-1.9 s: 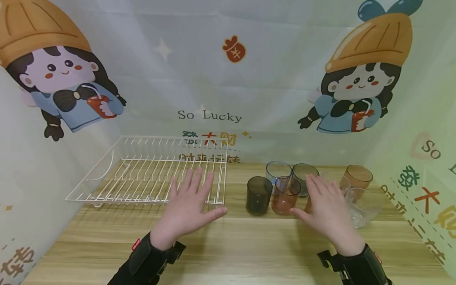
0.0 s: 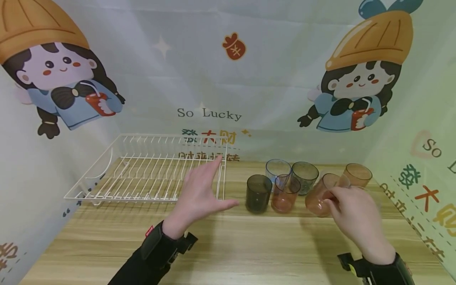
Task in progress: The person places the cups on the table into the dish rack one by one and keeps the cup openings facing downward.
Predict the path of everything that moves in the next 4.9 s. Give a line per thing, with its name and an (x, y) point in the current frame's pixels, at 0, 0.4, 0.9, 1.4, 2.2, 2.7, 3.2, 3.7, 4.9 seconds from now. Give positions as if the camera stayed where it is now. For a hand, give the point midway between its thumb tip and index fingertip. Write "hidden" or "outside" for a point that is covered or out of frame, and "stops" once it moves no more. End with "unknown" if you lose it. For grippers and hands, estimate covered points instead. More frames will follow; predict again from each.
translucent pink cup: (323, 195) (313, 185) (296, 170) (280, 169) (268, 169) (261, 170) (256, 169) (249, 168) (217, 164)
left hand: (225, 176) (228, 172) (229, 169) (231, 169) (241, 169) (242, 167) (237, 165) (232, 165) (202, 160)
right hand: (311, 196) (304, 188) (293, 176) (283, 172) (271, 174) (267, 174) (268, 172) (274, 172) (292, 180)

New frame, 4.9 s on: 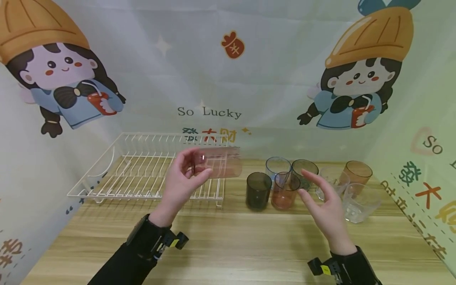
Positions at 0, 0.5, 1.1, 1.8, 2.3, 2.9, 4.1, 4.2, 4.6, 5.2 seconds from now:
translucent pink cup: (217, 162) (199, 157) (176, 149) (157, 141) (145, 141) (140, 144) stops
left hand: (202, 159) (185, 151) (169, 141) (154, 131) (146, 131) (140, 141) (140, 143) (139, 144) (135, 141) (145, 134)

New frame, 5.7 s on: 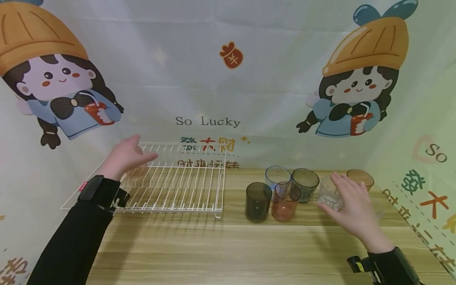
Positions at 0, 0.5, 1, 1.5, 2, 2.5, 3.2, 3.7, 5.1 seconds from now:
clear faceted glass: (361, 215) (361, 215) (361, 215) (361, 215) (356, 215) (357, 215) (356, 206) (347, 196) (300, 183)
left hand: (150, 144) (159, 152) (162, 156) (166, 159) (171, 163) unknown
right hand: (311, 185) (323, 189) (329, 193) (337, 197) (337, 209) (342, 211) (342, 201) (335, 189) (297, 175)

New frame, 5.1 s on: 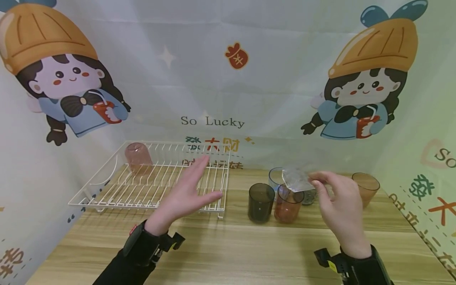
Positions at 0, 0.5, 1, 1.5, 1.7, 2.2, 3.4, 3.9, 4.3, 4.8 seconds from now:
clear faceted glass: (301, 176) (283, 172) (271, 171) (261, 172) (260, 173) (256, 172) (246, 168) (237, 167) (227, 165) (213, 160)
left hand: (211, 171) (221, 172) (229, 173) (234, 173) (235, 173) (236, 171) (227, 168) (217, 166) (210, 165) (198, 159)
right hand: (301, 176) (284, 175) (274, 177) (267, 182) (266, 182) (264, 182) (266, 177) (277, 180) (286, 181) (299, 183)

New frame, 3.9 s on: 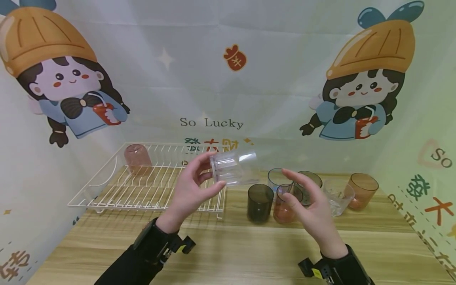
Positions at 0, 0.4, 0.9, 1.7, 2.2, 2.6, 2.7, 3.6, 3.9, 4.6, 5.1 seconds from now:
clear faceted glass: (235, 168) (226, 166) (211, 161) (196, 152) (187, 152) (180, 152) (180, 152) (170, 155) (168, 155) (163, 159) (163, 160)
left hand: (216, 167) (208, 166) (197, 160) (184, 146) (180, 145) (173, 145) (172, 144) (169, 146) (167, 147) (162, 152) (162, 156)
right hand: (275, 181) (285, 182) (297, 184) (315, 183) (325, 184) (329, 184) (329, 184) (332, 185) (331, 185) (331, 181) (332, 181)

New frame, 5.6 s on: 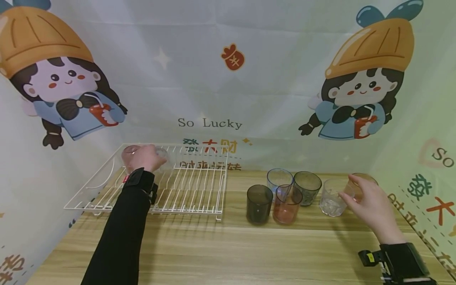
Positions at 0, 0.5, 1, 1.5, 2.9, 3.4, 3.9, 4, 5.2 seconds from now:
left hand: (160, 159) (158, 158) (160, 150) (164, 147) (177, 145) (184, 146) (193, 148) (193, 148) (205, 158)
right hand: (331, 182) (332, 182) (328, 187) (324, 188) (317, 193) (318, 196) (322, 199) (323, 199) (322, 195)

